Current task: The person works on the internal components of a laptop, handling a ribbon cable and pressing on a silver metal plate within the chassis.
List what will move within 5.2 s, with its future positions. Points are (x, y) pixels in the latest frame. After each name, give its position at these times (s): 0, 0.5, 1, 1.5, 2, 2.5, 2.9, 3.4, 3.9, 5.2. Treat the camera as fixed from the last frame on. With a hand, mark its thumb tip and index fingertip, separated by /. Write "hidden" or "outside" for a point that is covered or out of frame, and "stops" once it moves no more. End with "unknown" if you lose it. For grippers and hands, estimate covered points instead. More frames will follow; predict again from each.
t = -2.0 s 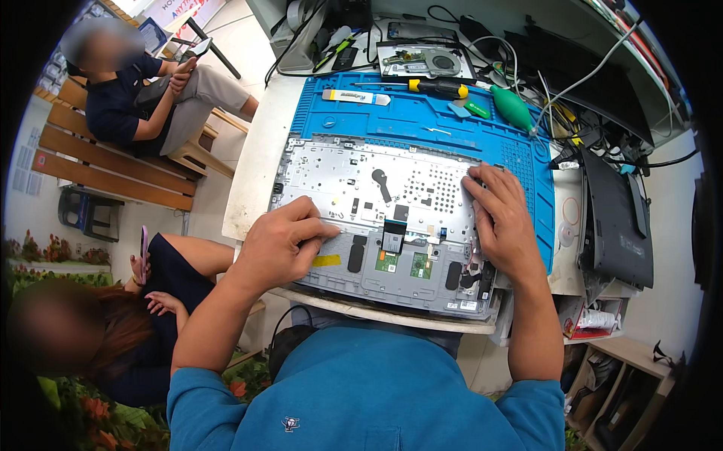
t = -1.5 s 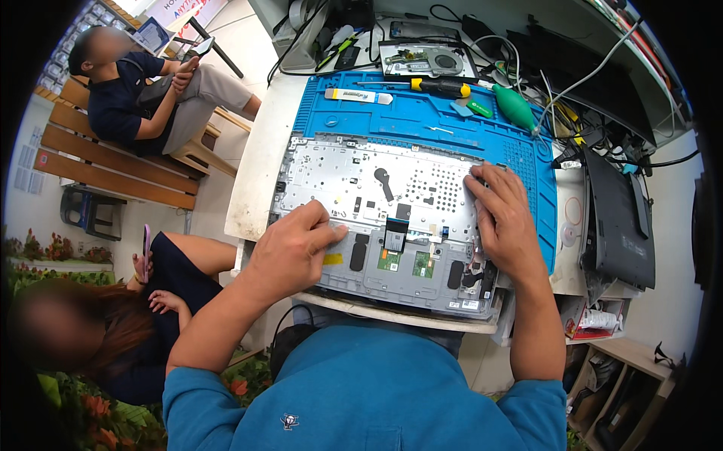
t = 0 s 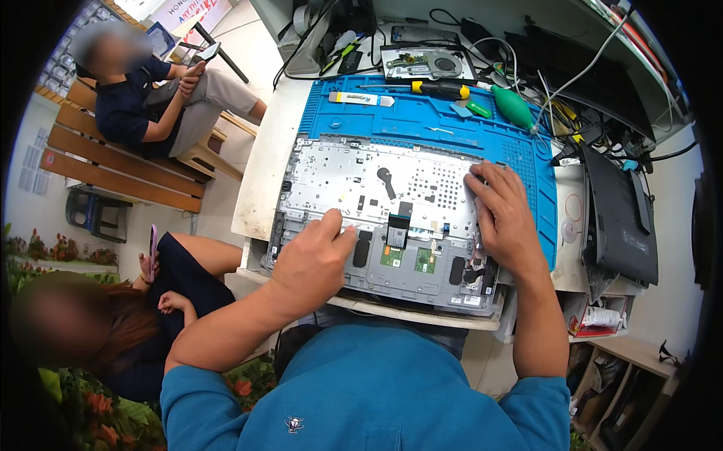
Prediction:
small metal tweezers: hidden hidden hidden (331, 221) (307, 166) (318, 147) (319, 227) (315, 204) (289, 184) (299, 186)
left hand: (334, 250)/(352, 233) (332, 245)/(352, 232) (336, 248)/(357, 234) (320, 231)/(343, 221) (305, 175)/(320, 162) (323, 157)/(331, 147) (314, 231)/(325, 224) (313, 203)/(322, 195) (290, 187)/(299, 178) (298, 188)/(307, 181)

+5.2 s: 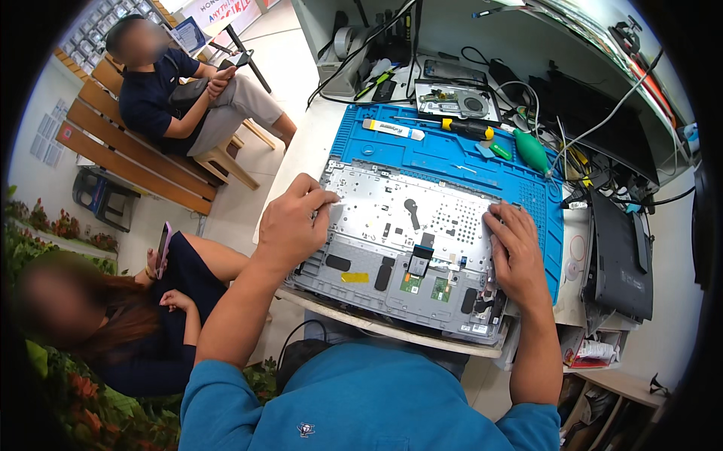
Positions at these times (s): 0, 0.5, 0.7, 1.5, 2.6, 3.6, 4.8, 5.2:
small metal tweezers: (327, 206) (311, 201) (323, 192) (318, 182) (322, 182) (298, 218) (311, 220) (386, 130)
left hand: (325, 208)/(334, 202) (317, 200)/(325, 191) (323, 195)/(330, 189) (318, 181)/(323, 179) (315, 182)/(324, 178) (300, 219)/(310, 213) (310, 219)/(320, 211) (387, 137)/(398, 127)
right hand: (499, 241)/(490, 217) (499, 240)/(490, 217) (498, 241)/(490, 217) (499, 242)/(489, 218) (498, 242)/(489, 219) (504, 239)/(493, 216) (500, 241)/(490, 219) (513, 227)/(513, 206)

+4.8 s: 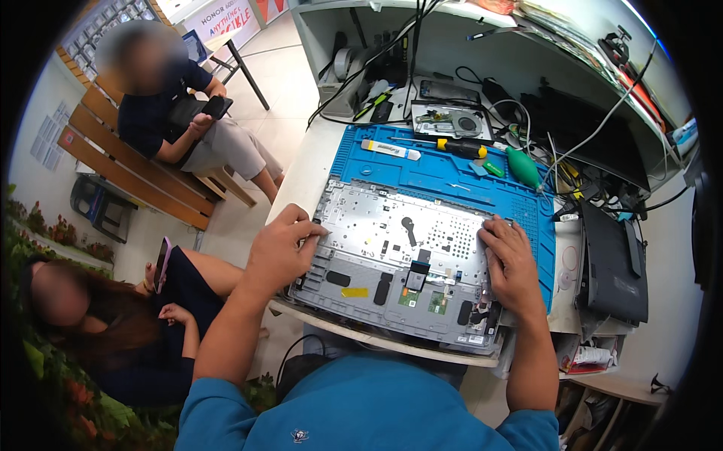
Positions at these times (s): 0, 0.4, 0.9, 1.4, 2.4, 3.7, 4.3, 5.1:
small metal tweezers: (311, 238) (383, 150) (398, 148) (320, 163) (347, 179) (414, 161) (399, 206) (404, 224)
left hand: (310, 237)/(320, 229) (383, 157)/(394, 147) (403, 153)/(412, 145) (331, 168)/(339, 161) (341, 184)/(349, 182) (418, 167)/(419, 164) (401, 210)/(411, 204) (404, 211)/(410, 209)
right hand: (494, 255)/(483, 234) (506, 241)/(505, 221) (511, 238)/(508, 220) (507, 244)/(502, 221) (474, 224)/(462, 207) (458, 231)/(448, 213) (460, 222)/(450, 211) (488, 230)/(483, 209)

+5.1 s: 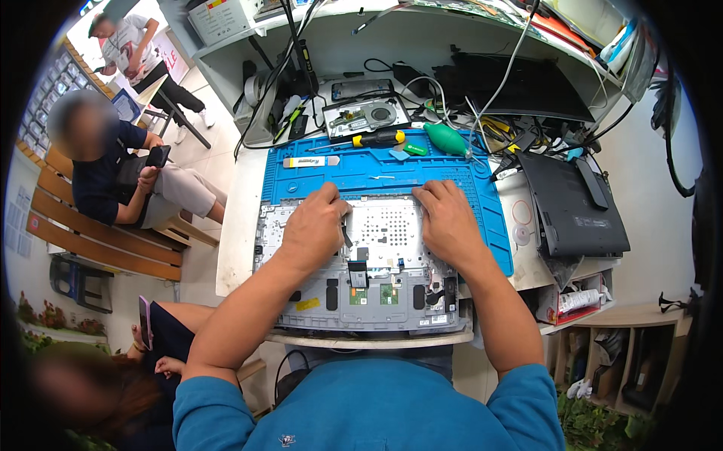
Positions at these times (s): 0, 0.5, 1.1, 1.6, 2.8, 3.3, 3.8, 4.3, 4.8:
small metal tweezers: (343, 227) hidden hidden (340, 220) (348, 212) (347, 220) (346, 228) (357, 222) (354, 217)

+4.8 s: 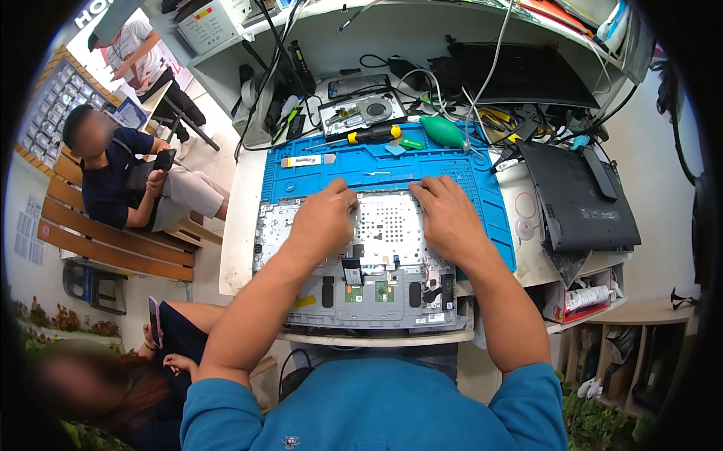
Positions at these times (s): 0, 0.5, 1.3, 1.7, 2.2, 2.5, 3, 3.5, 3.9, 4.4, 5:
small metal tweezers: (352, 214) (349, 210) (355, 210) (357, 210) (354, 216) (353, 214) (351, 212) (350, 209) (350, 207) (387, 207) (401, 207)
left hand: (350, 208)/(352, 207) (350, 206)/(351, 205) (356, 208)/(360, 205) (356, 211)/(362, 207) (356, 214)/(363, 210) (349, 224)/(361, 213) (351, 219)/(362, 208) (350, 211)/(358, 203) (351, 207)/(360, 200) (389, 209)/(398, 203) (400, 206)/(410, 202)
right hand: (428, 210)/(414, 186) (428, 210)/(415, 186) (428, 209)/(415, 185) (428, 210)/(415, 186) (428, 210)/(415, 186) (428, 212)/(414, 186) (427, 210)/(413, 184) (427, 211)/(413, 185) (431, 205)/(418, 181) (449, 198)/(437, 194) (451, 196)/(441, 194)

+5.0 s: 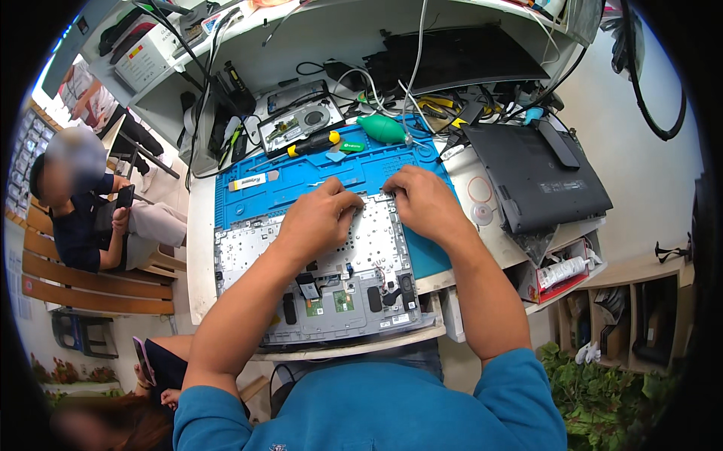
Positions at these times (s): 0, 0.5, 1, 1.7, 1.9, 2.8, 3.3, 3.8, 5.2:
small metal tweezers: (350, 212) (351, 211) (360, 210) hidden hidden (365, 237) (365, 245) (372, 250) hidden
left hand: (349, 211)/(358, 206) (347, 214)/(358, 205) (357, 215)/(369, 207) (363, 222)/(375, 215) (363, 222)/(376, 213) (369, 240)/(383, 234) (368, 251)/(382, 246) (372, 256)/(385, 251) (367, 261)/(382, 255)
right hand: (400, 193)/(390, 192) (401, 193)/(391, 192) (399, 186)/(390, 178) (398, 192)/(388, 192) (399, 191)/(389, 191) (398, 221)/(393, 199) stops

